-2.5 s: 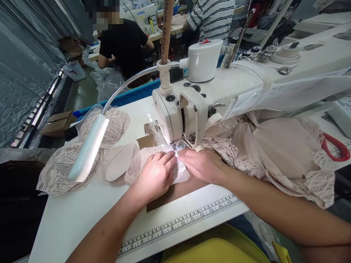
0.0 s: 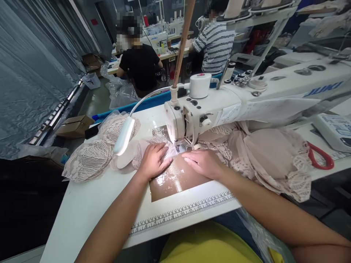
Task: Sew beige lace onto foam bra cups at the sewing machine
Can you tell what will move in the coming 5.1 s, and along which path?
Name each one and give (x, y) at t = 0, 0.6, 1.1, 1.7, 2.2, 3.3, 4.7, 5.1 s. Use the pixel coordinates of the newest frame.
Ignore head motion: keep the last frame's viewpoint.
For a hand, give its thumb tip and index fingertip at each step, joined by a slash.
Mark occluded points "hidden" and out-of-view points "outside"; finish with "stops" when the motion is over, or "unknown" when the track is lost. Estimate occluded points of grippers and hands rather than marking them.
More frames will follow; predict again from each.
foam bra cup with beige lace: (152, 151) (167, 182) (168, 186) (171, 196) (172, 198) (175, 203) (178, 209) (179, 210)
small dark thread snips: hidden (201, 164) (195, 165) (184, 165) (179, 171) (178, 172) (181, 173) (179, 175)
left hand: (171, 158)/(169, 148) (179, 204)/(188, 197) (163, 167)/(162, 157) (168, 173)/(170, 175) (171, 175)/(175, 177) (172, 177)/(177, 178) (171, 179)/(174, 181) (171, 179)/(171, 186)
right hand: (187, 158)/(183, 158) (215, 171)/(205, 168) (209, 165)/(202, 163) (187, 168)/(179, 165) (174, 175)/(168, 171) (172, 175)/(169, 168) (176, 178)/(170, 174) (173, 178)/(170, 178)

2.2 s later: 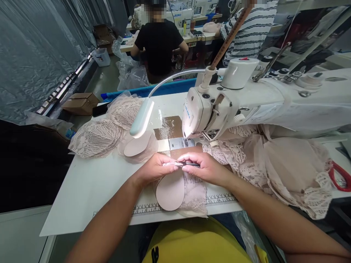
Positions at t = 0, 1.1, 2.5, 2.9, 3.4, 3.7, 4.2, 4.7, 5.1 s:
foam bra cup with beige lace: (178, 190) (181, 195) (185, 202) (186, 203) (182, 200) (207, 198) stops
foam bra cup with beige lace: (138, 146) (138, 146) (138, 146) (138, 146) (151, 148) (157, 175) (158, 182) (161, 189) (163, 190)
small dark thread snips: (189, 164) (186, 166) (191, 168) (188, 169) (179, 191) (196, 175) (182, 161) stops
left hand: (180, 168)/(182, 170) (181, 170)/(185, 171) (179, 171)/(180, 173) (180, 171)/(177, 177) (157, 147)/(156, 136) (160, 150)/(158, 152) (164, 156)/(164, 154) (176, 164)/(174, 165) (176, 164)/(174, 166)
right hand: (183, 167)/(177, 163) (180, 168)/(177, 160) (185, 171)/(178, 166) (182, 171)/(178, 170) (184, 186)/(174, 184) (203, 174)/(200, 179) (173, 165)/(179, 169) (177, 163)/(176, 164) (179, 163)/(172, 158)

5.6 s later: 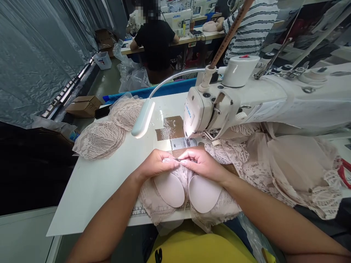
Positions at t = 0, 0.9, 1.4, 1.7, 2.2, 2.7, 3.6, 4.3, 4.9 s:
foam bra cup with beige lace: (168, 190) (169, 191) (169, 192) (166, 188) (165, 185) (163, 181) (166, 188) (169, 185) (170, 183)
small dark thread snips: (182, 160) (184, 162) (182, 165) (187, 164) (186, 159) (182, 156) (182, 161) (188, 159) (189, 158)
left hand: (180, 165)/(175, 168) (181, 168)/(171, 169) (179, 170)/(177, 169) (163, 168)/(164, 166) (173, 164)/(172, 161) (175, 159)/(173, 161) (181, 166)/(173, 170) (160, 142)/(168, 151) (172, 164)/(170, 163)
right hand: (181, 162)/(178, 162) (180, 164)/(177, 164) (177, 168)/(174, 159) (180, 166)/(187, 172) (178, 163)/(180, 166) (182, 160)/(176, 155) (179, 163)/(178, 163) (181, 161)/(183, 165) (183, 159)/(186, 164)

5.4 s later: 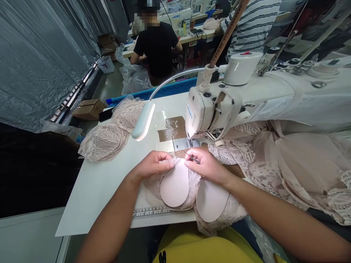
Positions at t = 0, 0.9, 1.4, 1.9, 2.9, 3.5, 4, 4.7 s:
foam bra cup with beige lace: (174, 185) (178, 178) (178, 178) (178, 183) (179, 182) (179, 181) (179, 181) (174, 185)
small dark thread snips: (193, 159) (195, 154) (193, 155) (182, 160) (185, 159) (186, 159) (183, 158) (189, 165)
left hand: (176, 165)/(171, 168) (169, 162)/(166, 165) (170, 160)/(168, 164) (175, 159)/(177, 161) (176, 159)/(176, 166) (177, 158)/(176, 165) (177, 159)/(176, 165) (173, 169)/(174, 150)
right hand: (186, 162)/(187, 162) (193, 156)/(191, 157) (188, 157)/(186, 151) (187, 164)/(179, 153) (187, 161)/(182, 150) (188, 162)/(183, 150) (188, 162)/(181, 154) (184, 166)/(190, 171)

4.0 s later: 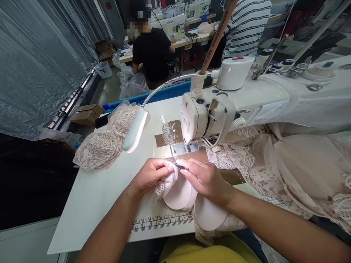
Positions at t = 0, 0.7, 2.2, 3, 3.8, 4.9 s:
foam bra cup with beige lace: (177, 191) (171, 194) (177, 190) (177, 190) (177, 192) (172, 198)
small dark thread snips: (180, 166) (186, 172) (186, 167) (185, 166) (184, 165) (182, 198)
left hand: (174, 167)/(173, 173) (169, 178)/(171, 157) (176, 166)/(178, 168) (175, 165)/(177, 165) (177, 167)/(178, 171) (173, 175)/(168, 175)
right hand: (185, 170)/(177, 161) (181, 174)/(187, 179) (184, 168)/(177, 155) (184, 168)/(178, 155) (184, 167)/(176, 158) (184, 193)/(184, 197)

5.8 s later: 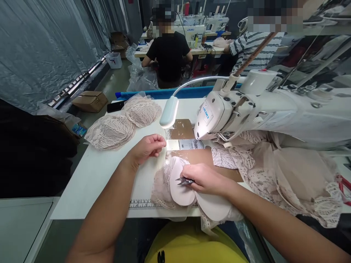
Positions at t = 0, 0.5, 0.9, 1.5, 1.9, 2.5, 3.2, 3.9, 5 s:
foam bra cup with beige lace: (177, 183) (175, 185) (175, 185) (175, 183) (177, 183) (175, 181) (173, 182) (187, 175) (193, 168)
small dark thread snips: (185, 181) (186, 179) (185, 180) (186, 176) (183, 156) (179, 152) (161, 153) hidden (232, 155)
left hand: (167, 144)/(165, 144) (173, 165)/(167, 166) (169, 153)/(163, 155) (169, 155)/(166, 157) (172, 152)/(169, 155) (168, 141)/(168, 143) (162, 135)/(164, 139) (183, 181)/(190, 180) (196, 161)/(196, 148)
right hand: (192, 181)/(187, 183) (193, 181)/(187, 183) (190, 181)/(185, 183) (180, 181)/(179, 179) (180, 161)/(178, 155) (178, 156)/(174, 151) (164, 155)/(162, 155) (207, 157)/(200, 156) (205, 158)/(200, 155)

